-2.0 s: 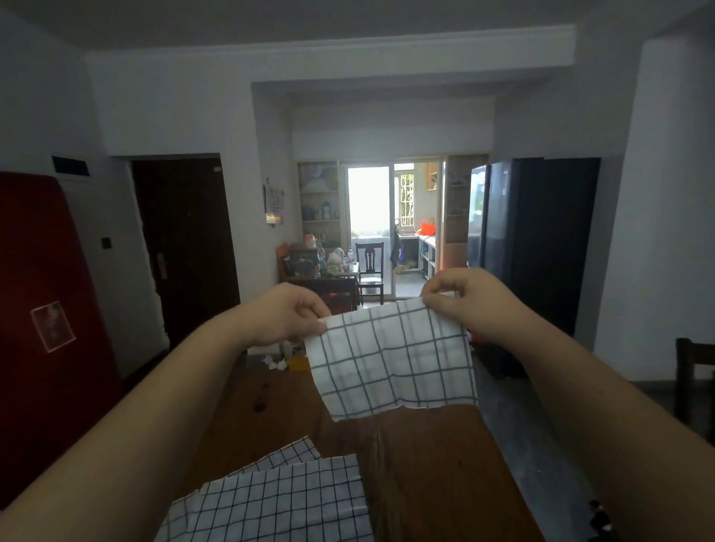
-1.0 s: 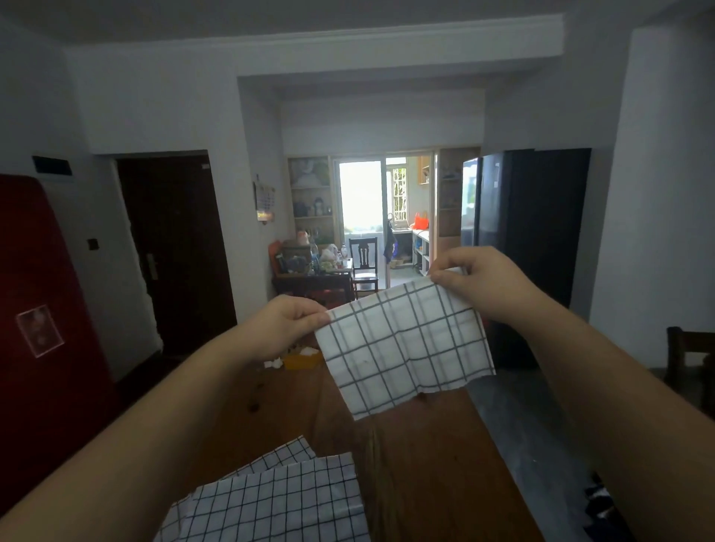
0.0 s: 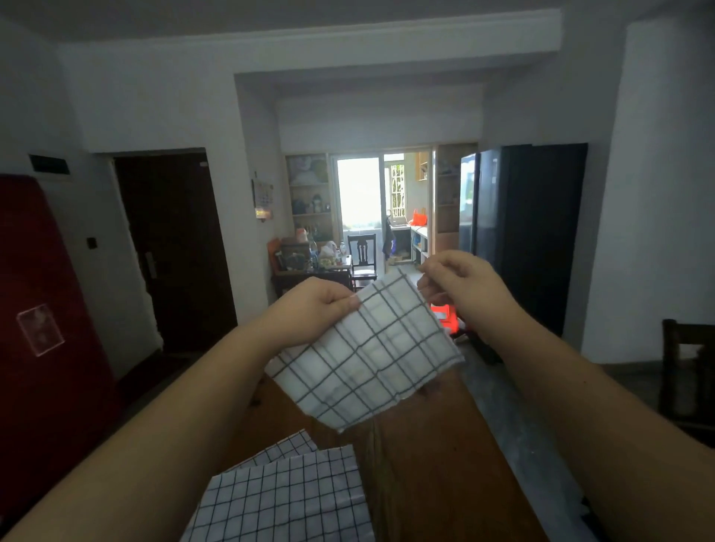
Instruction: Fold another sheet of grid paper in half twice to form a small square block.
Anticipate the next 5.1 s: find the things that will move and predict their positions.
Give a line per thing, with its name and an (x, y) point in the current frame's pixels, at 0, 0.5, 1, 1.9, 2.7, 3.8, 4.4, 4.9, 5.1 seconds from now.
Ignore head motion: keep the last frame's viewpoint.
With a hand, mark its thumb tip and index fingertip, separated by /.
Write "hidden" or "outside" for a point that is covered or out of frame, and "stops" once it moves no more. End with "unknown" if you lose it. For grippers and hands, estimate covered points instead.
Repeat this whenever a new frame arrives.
white grid paper sheet with gray lines: (366, 352) (356, 341) (376, 343) (336, 328) (374, 361) (387, 380) (369, 371) (367, 349) (349, 318)
left hand: (361, 297)/(354, 319) (318, 273)/(336, 284) (320, 313)/(336, 311) (299, 292)/(319, 293) (358, 305)/(370, 293) (351, 327)/(358, 330) (333, 321)/(338, 319) (366, 275)/(362, 283) (347, 247)/(351, 250)
right hand: (429, 266)/(420, 273) (422, 304)/(396, 318) (423, 309)/(410, 301) (433, 316)/(402, 301) (375, 307)/(371, 318) (395, 305)/(382, 310) (391, 320)/(378, 334) (367, 287)/(357, 294) (345, 259)/(335, 269)

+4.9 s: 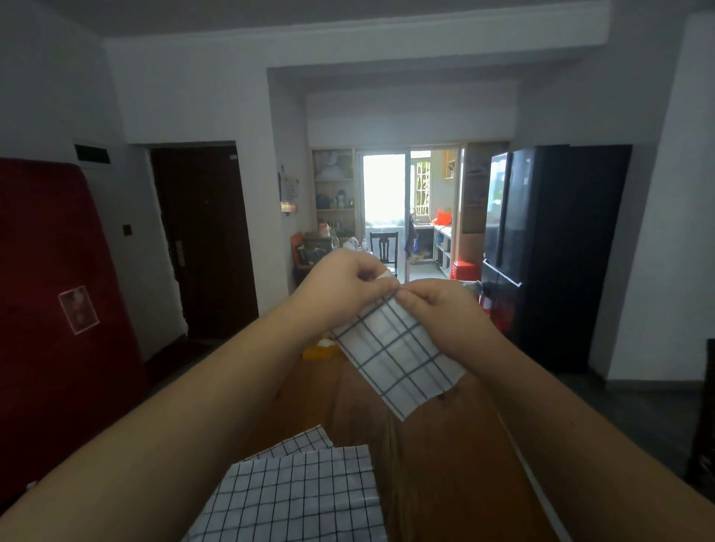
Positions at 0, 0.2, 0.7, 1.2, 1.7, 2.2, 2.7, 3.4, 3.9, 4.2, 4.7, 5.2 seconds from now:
white grid paper sheet with gray lines: (395, 355) (379, 323) (266, 211) (166, 215) (169, 277) (160, 289) (168, 323) (175, 320) (181, 313) (177, 318) (198, 324) (205, 337)
left hand: (398, 279)/(393, 288) (380, 250)/(384, 253) (252, 118)/(252, 136) (141, 134)/(144, 147) (166, 200)/(173, 208) (159, 224)/(165, 231) (173, 256)/(173, 231) (174, 275)/(185, 269) (173, 275)/(172, 269) (176, 275)/(178, 272) (185, 291)/(198, 293) (202, 302)/(207, 319)
right hand: (398, 292)/(387, 298) (377, 262)/(366, 271) (280, 157)/(280, 183) (217, 205)/(213, 224) (176, 231)/(182, 261) (197, 275)/(181, 282) (187, 283)/(172, 291) (187, 291)/(190, 276) (199, 273)/(194, 281) (196, 278)/(187, 287) (215, 285)/(206, 294) (211, 291)/(212, 295)

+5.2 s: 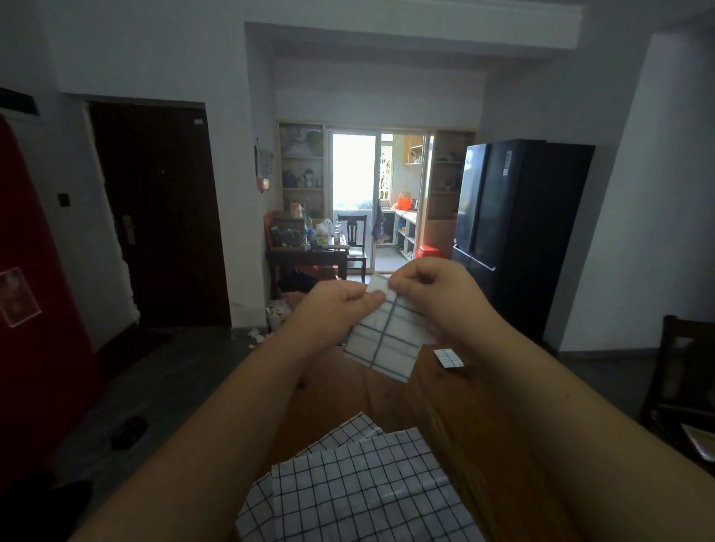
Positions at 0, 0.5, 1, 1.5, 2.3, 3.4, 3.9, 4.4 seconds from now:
white grid paper sheet with gray lines: (387, 332) (404, 343) (467, 368) outside outside (661, 334) (542, 289) (464, 270)
left hand: (379, 292)/(376, 311) (382, 325)/(392, 344) (429, 368)/(444, 375) (682, 432)/(706, 436) outside (648, 333)/(651, 334) (534, 289)/(536, 290) (458, 271)/(459, 272)
right hand: (393, 279)/(391, 284) (409, 293)/(408, 302) (474, 317)/(470, 322) outside outside (672, 331)/(671, 336) (547, 289)/(548, 291) (468, 268)/(468, 269)

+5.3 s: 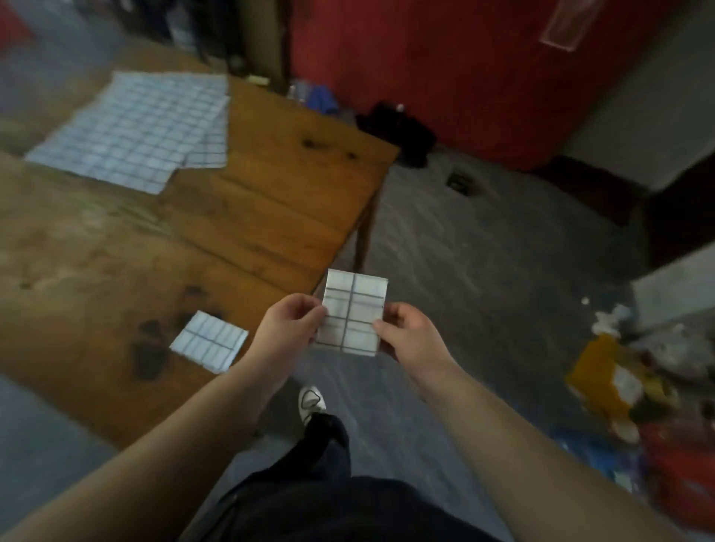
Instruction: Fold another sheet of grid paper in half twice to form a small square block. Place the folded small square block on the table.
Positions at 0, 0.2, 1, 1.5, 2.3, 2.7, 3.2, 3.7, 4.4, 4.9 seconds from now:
white grid paper sheet with gray lines: (351, 312) (297, 277) (253, 279) (239, 278) hidden hidden hidden hidden hidden hidden
left hand: (323, 310)/(325, 314) (267, 273)/(270, 275) (242, 280)/(239, 278) (226, 299)/(195, 293) outside outside outside outside outside outside
right hand: (373, 324)/(370, 317) (311, 272)/(314, 266) (265, 266)/(256, 264) (241, 269)/(217, 267) outside outside outside outside outside outside

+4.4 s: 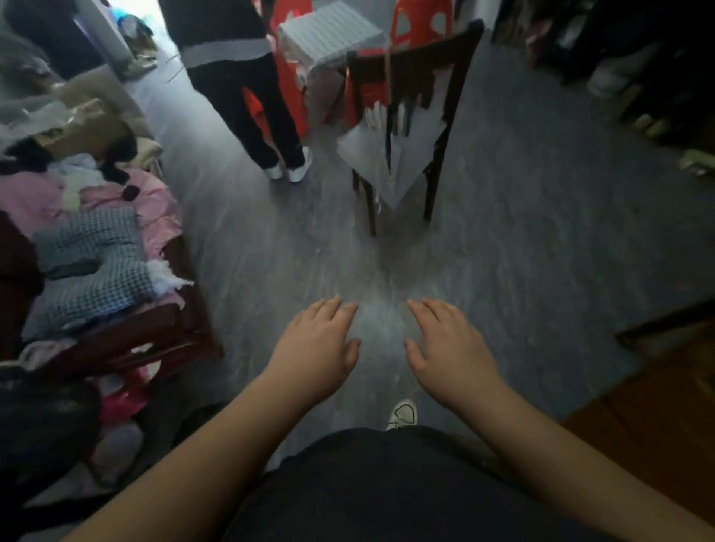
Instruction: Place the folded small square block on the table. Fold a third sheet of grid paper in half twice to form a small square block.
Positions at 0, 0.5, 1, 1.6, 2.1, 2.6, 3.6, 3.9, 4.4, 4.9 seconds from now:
left hand: (358, 337)/(351, 296) (466, 195)/(480, 172) (572, 171)/(603, 159) outside outside outside outside outside outside outside
right hand: (408, 336)/(416, 296) (496, 215)/(523, 198) (595, 203)/(643, 200) outside outside outside outside outside (677, 349)/outside (676, 355)/(683, 358)

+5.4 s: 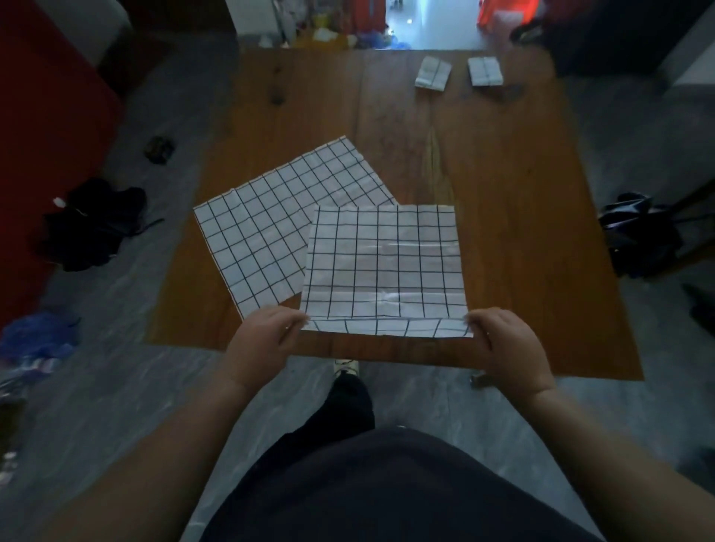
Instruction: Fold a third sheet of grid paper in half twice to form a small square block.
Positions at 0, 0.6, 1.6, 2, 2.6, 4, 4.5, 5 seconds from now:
white grid paper sheet with black lines: (385, 268) (384, 252) (383, 251) (383, 251) (383, 252) (409, 251) (436, 101) outside
left hand: (300, 322)/(306, 318) (316, 186)/(322, 184) (354, 309)/(354, 279) (317, 302)/(318, 279) (361, 282)/(364, 280) (421, 207)/(410, 204) outside unknown
right hand: (474, 326)/(467, 318) (444, 199)/(440, 199) (385, 310)/(383, 282) (430, 302)/(433, 281) (392, 284)/(388, 282) (424, 203)/(421, 209) outside unknown

